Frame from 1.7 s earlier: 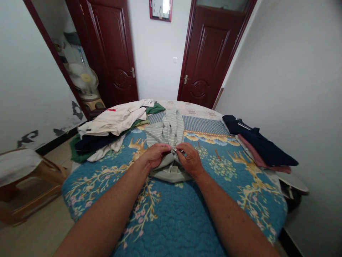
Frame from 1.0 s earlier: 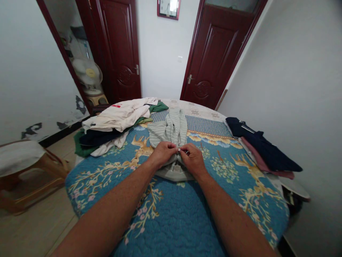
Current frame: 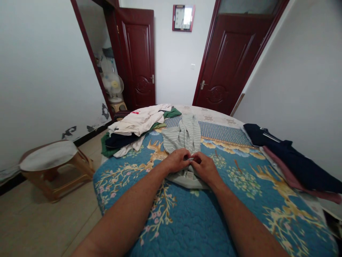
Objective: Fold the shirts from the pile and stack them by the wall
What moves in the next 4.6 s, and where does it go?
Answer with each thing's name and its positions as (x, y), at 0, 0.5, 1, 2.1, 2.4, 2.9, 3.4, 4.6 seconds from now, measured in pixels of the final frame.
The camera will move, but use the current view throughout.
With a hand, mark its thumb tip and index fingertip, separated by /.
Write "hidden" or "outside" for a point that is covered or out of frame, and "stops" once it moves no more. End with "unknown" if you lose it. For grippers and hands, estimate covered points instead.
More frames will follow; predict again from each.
light green striped polo shirt: (185, 143) (186, 143) (187, 141) (187, 142) (187, 143) (187, 142) (188, 142) (177, 136)
left hand: (190, 162)/(191, 161) (188, 161)/(189, 161) (189, 158)/(189, 158) (190, 158)/(190, 161) (188, 157)/(189, 160) (189, 157)/(190, 158) (191, 159)/(191, 158) (181, 152)/(179, 154)
right hand: (192, 162)/(191, 160) (191, 162)/(191, 162) (191, 159)/(191, 160) (192, 160)/(190, 160) (193, 161)/(191, 160) (195, 159)/(193, 158) (194, 157)/(193, 155) (194, 161)/(190, 153)

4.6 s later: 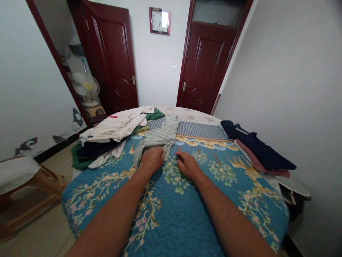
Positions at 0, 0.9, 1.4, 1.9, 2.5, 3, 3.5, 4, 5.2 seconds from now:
light green striped polo shirt: (160, 138) (175, 149) (175, 149) (167, 143) (167, 140) (173, 141) (173, 142) (176, 144) (177, 148)
left hand: (164, 154)/(163, 156) (168, 156)/(164, 152) (162, 156)/(162, 160) (151, 139)/(148, 141) (171, 157)/(172, 156) (177, 164)/(176, 162) (179, 177)/(177, 171) (174, 170)/(178, 151) (181, 182)/(182, 178)
right hand: (179, 161)/(174, 153) (197, 149)/(194, 147) (200, 149)/(197, 148) (184, 157)/(180, 156) (183, 157)/(179, 154) (200, 147)/(198, 143) (200, 150)/(197, 146) (215, 149)/(212, 145) (198, 152)/(198, 140)

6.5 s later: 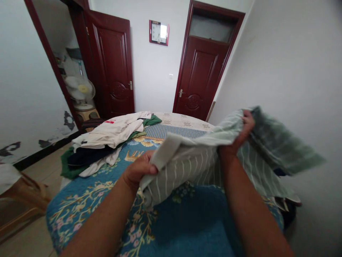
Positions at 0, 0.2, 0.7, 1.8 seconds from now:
light green striped polo shirt: (214, 157) (170, 151) (163, 148) (165, 156)
left hand: (157, 170)/(166, 162) (135, 138)/(138, 136) (140, 147)/(133, 141) (153, 172)/(147, 176)
right hand: (221, 121)/(221, 111) (186, 130)/(185, 121) (196, 158)/(193, 151) (212, 153)/(213, 148)

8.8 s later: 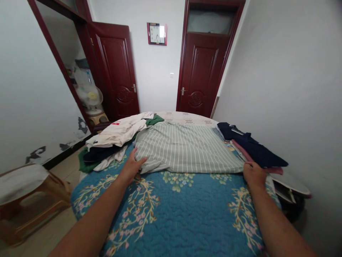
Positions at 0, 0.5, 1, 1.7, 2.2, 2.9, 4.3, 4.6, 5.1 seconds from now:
light green striped polo shirt: (184, 148) (184, 146) (182, 149) (185, 150) (187, 150) (189, 156) (185, 159) stops
left hand: (147, 158)/(138, 146) (141, 157)/(135, 150) (151, 169)/(145, 153) (142, 178)/(149, 168) (144, 168)/(148, 170) (132, 152)/(130, 152) (149, 137)/(144, 137) (142, 137)/(138, 138) (138, 147)/(133, 145)
right hand: (247, 165)/(245, 163) (248, 164)/(246, 161) (245, 164)/(243, 162) (246, 164)/(244, 163) (250, 164)/(249, 162) (252, 165)/(254, 164) (230, 169)/(229, 168) stops

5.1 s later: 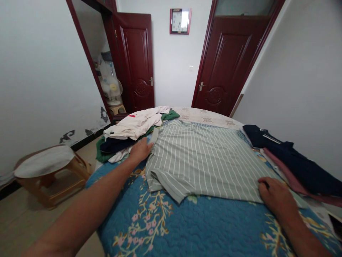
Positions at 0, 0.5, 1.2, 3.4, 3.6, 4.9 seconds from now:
light green striped polo shirt: (203, 161) (201, 160) (199, 155) (196, 140) (196, 140) (188, 151)
left hand: (152, 143)/(147, 140) (144, 147)/(143, 142) (148, 167)/(152, 160) (159, 148)/(158, 144) (158, 145)/(158, 142) unknown
right hand: (261, 184)/(258, 183) (261, 184)/(258, 182) (294, 193)/(290, 188) (253, 154)/(255, 151) (255, 153)/(255, 151) (272, 171)/(268, 171)

